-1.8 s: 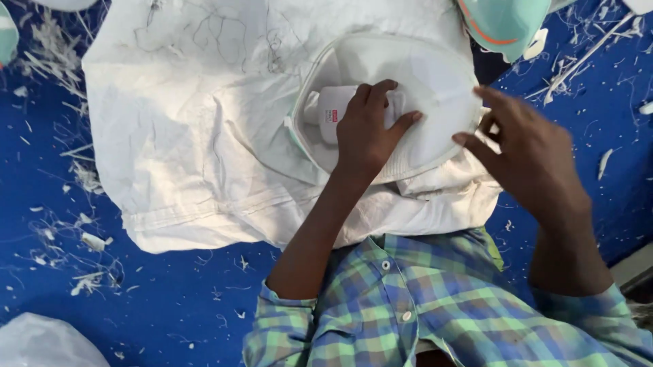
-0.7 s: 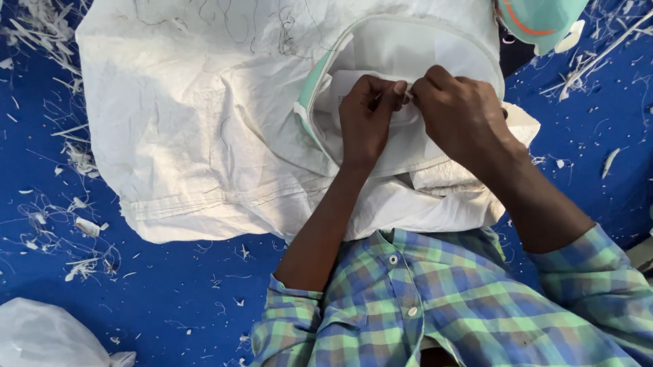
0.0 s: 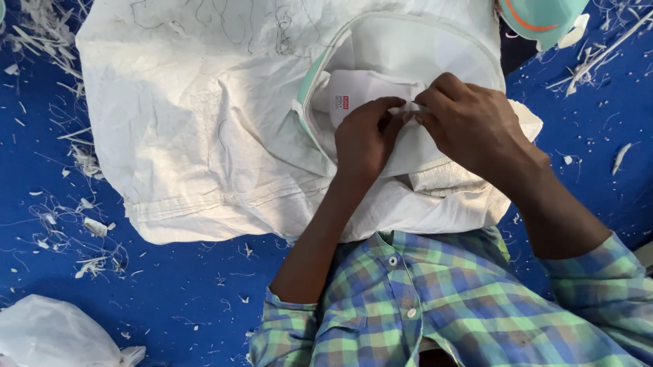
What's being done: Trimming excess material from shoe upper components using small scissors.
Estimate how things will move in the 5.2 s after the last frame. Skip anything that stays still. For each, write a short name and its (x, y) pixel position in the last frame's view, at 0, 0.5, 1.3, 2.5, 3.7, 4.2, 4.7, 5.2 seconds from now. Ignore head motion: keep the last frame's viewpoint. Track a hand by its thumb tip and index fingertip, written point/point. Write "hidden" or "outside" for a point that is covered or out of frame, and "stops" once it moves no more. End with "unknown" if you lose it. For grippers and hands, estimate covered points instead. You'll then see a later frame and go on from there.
white and mint shoe upper: (398, 94) (403, 96) (411, 110) (424, 121) (350, 175) (360, 177) stops
small dark thread snips: (418, 112) (419, 115) (419, 120) (413, 109) (432, 126) (397, 126) hidden hidden
left hand: (406, 113)/(401, 103) (409, 116)/(407, 114) (376, 29)/(368, 30) (334, 101)/(339, 111) (332, 97)/(324, 106) (377, 114)/(351, 124) (380, 88)/(357, 106) (360, 92)/(356, 101)
right hand: (418, 118)/(423, 104) (420, 119)/(423, 109) (417, 131)/(424, 114) (374, 130)/(394, 70) (403, 130)/(385, 83) (379, 125)/(376, 129) (373, 133)/(355, 143) (375, 136)/(368, 143)

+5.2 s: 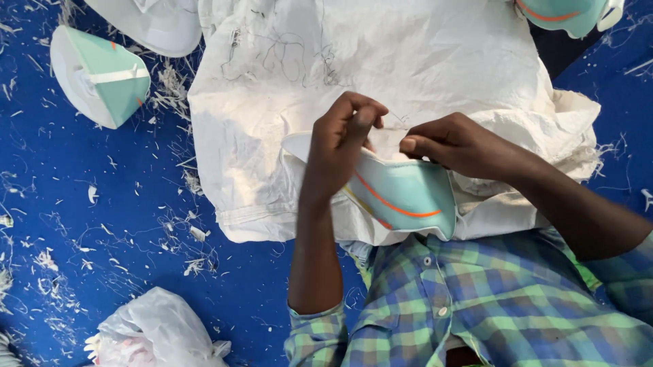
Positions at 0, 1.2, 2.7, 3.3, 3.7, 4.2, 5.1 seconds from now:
white and mint shoe upper: (388, 192) (387, 190) (400, 178) (463, 44) (445, 61) (451, 57) (452, 63)
small dark thread snips: hidden hidden hidden hidden (544, 78) (481, 87) (461, 85)
left hand: (374, 112)/(375, 120) (385, 115)/(378, 116) (319, 131)/(316, 130) (404, 110)/(409, 111) (419, 156)/(415, 159) (451, 84)/(449, 78) (449, 102)/(437, 93)
right hand: (405, 149)/(403, 157) (394, 164)/(389, 152) (453, 122)/(439, 113) (523, 80)/(543, 47) (505, 91)/(523, 55) (484, 95)/(488, 57) (461, 96)/(472, 81)

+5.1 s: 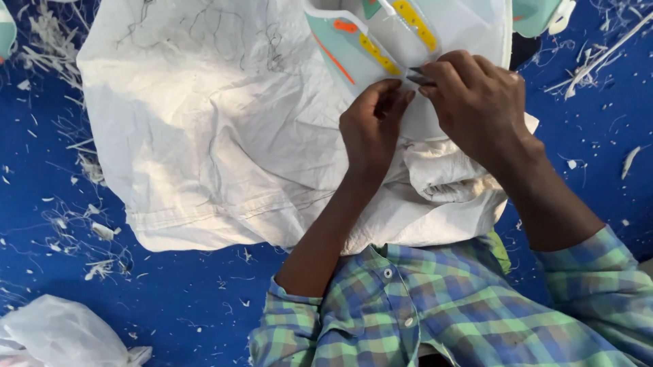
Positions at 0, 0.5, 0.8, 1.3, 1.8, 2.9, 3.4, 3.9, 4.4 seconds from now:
white and mint shoe upper: (413, 51) (409, 53) (411, 51) (408, 46) (413, 42) (405, 46) (399, 37) (413, 19) outside
small dark thread snips: (421, 77) (421, 80) (418, 77) (422, 75) (451, 80) hidden hidden hidden hidden
left hand: (407, 94)/(395, 83) (404, 92)/(397, 87) (409, 98)/(402, 94) (368, 101)/(367, 97) (391, 13)/(377, 21) (346, 18)/(353, 12) (347, 4)/outside (362, 52)/(375, 49) (305, 110)/(263, 79)
right hand: (420, 89)/(433, 74) (420, 89)/(431, 78) (419, 86)/(429, 76) (417, 86)/(427, 74) (428, 87)/(449, 61) (375, 16)/(378, 4) (362, 10)/outside outside (413, 19)/(434, 1)

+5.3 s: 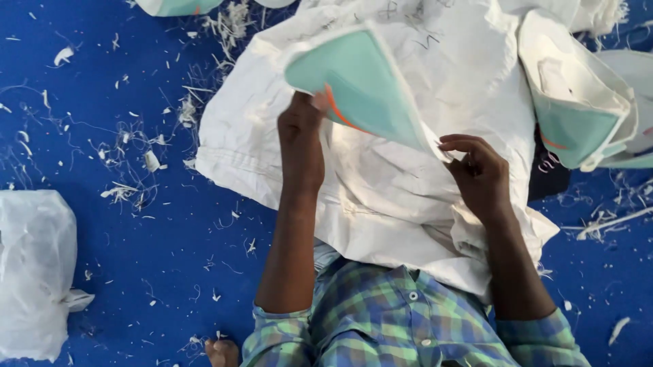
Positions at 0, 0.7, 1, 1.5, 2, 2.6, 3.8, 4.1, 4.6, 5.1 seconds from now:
white and mint shoe upper: (362, 90) (400, 111) (382, 105) (381, 108) (374, 105) (375, 117) (467, 157) (467, 162) (482, 167) (478, 166)
small dark thread snips: hidden hidden (470, 148) (458, 153) (407, 146) (413, 166) (523, 208) (512, 209) (549, 203) (501, 199)
left hand: (320, 95)/(326, 86) (389, 160)/(374, 114) (374, 154)/(362, 116) (371, 155)/(357, 122) (353, 153)/(336, 124) (357, 168)/(335, 134) (431, 135)/(426, 100) (458, 160)/(461, 141) (477, 196)/(485, 181) (434, 162)/(429, 159)
right hand: (446, 158)/(449, 143) (427, 158)/(424, 148) (446, 137)/(439, 139) (433, 141)/(435, 143) (404, 154)/(398, 140) (392, 160)/(397, 152) (504, 196)/(512, 192) (492, 194)/(500, 190) (535, 198)/(565, 180) (484, 201)/(505, 188)

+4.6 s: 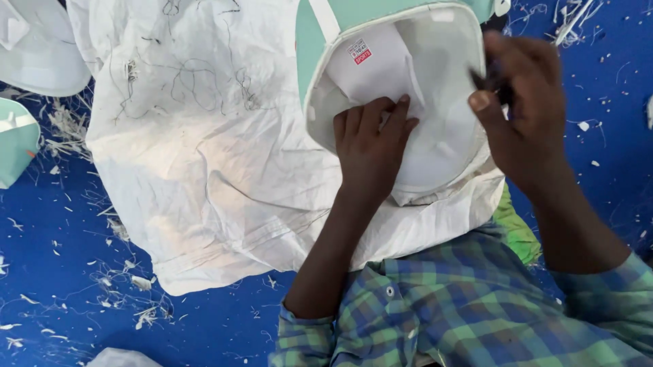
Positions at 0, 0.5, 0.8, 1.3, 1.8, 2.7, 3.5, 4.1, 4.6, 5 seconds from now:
white and mint shoe upper: (393, 87) (390, 87) (397, 90) (415, 74) (399, 79) (392, 83) (382, 85) (389, 86) (385, 85) (374, 92)
small dark thread snips: (490, 86) (441, 105) (440, 92) (451, 131) (423, 138) (461, 153) (449, 124) (456, 129) (474, 131) (492, 80)
left hand: (412, 122)/(407, 101) (333, 137)/(329, 133) (277, 158)/(233, 142) (333, 98)/(305, 69) (357, 64)/(351, 50) (368, 158)/(353, 128) (410, 156)/(405, 129) (419, 165)/(415, 137) (416, 164)/(410, 136) (356, 150)/(390, 122)
right hand: (470, 89)/(491, 40) (425, 119)/(435, 89) (411, 103)/(425, 45) (433, 142)/(426, 133) (406, 151)/(424, 139) (433, 166)/(432, 147) (453, 130)/(443, 112) (445, 140)/(450, 121) (453, 129)/(456, 119) (456, 84)/(471, 59)

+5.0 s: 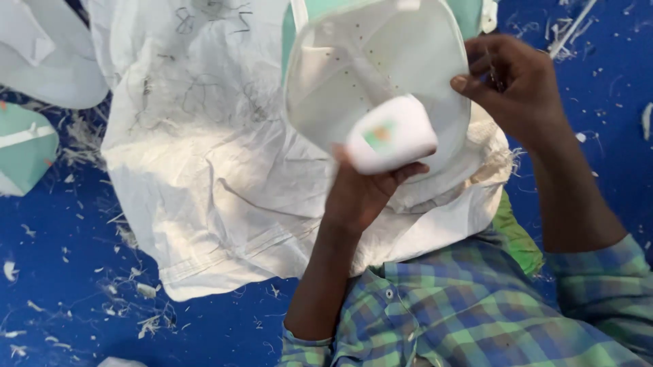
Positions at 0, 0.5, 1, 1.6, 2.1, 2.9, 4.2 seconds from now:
white and mint shoe upper: (377, 92) (373, 78) (294, 66) (308, 136) (296, 114) (306, 108) (379, 100)
small dark thread snips: (495, 79) (471, 74) (410, 74) (415, 54) (412, 63) (418, 111) (389, 138)
left hand: (359, 148)/(393, 121) (304, 155)/(302, 126) (299, 158)/(265, 117) (229, 177)/(198, 159) (234, 161)/(239, 134) (247, 133)/(250, 114) (369, 141)/(364, 139)
right hand: (459, 83)/(473, 58) (437, 85)/(436, 63) (384, 56)/(382, 43) (403, 50)/(382, 62) (390, 61)/(372, 49) (393, 119)/(393, 103) (388, 153)/(390, 134)

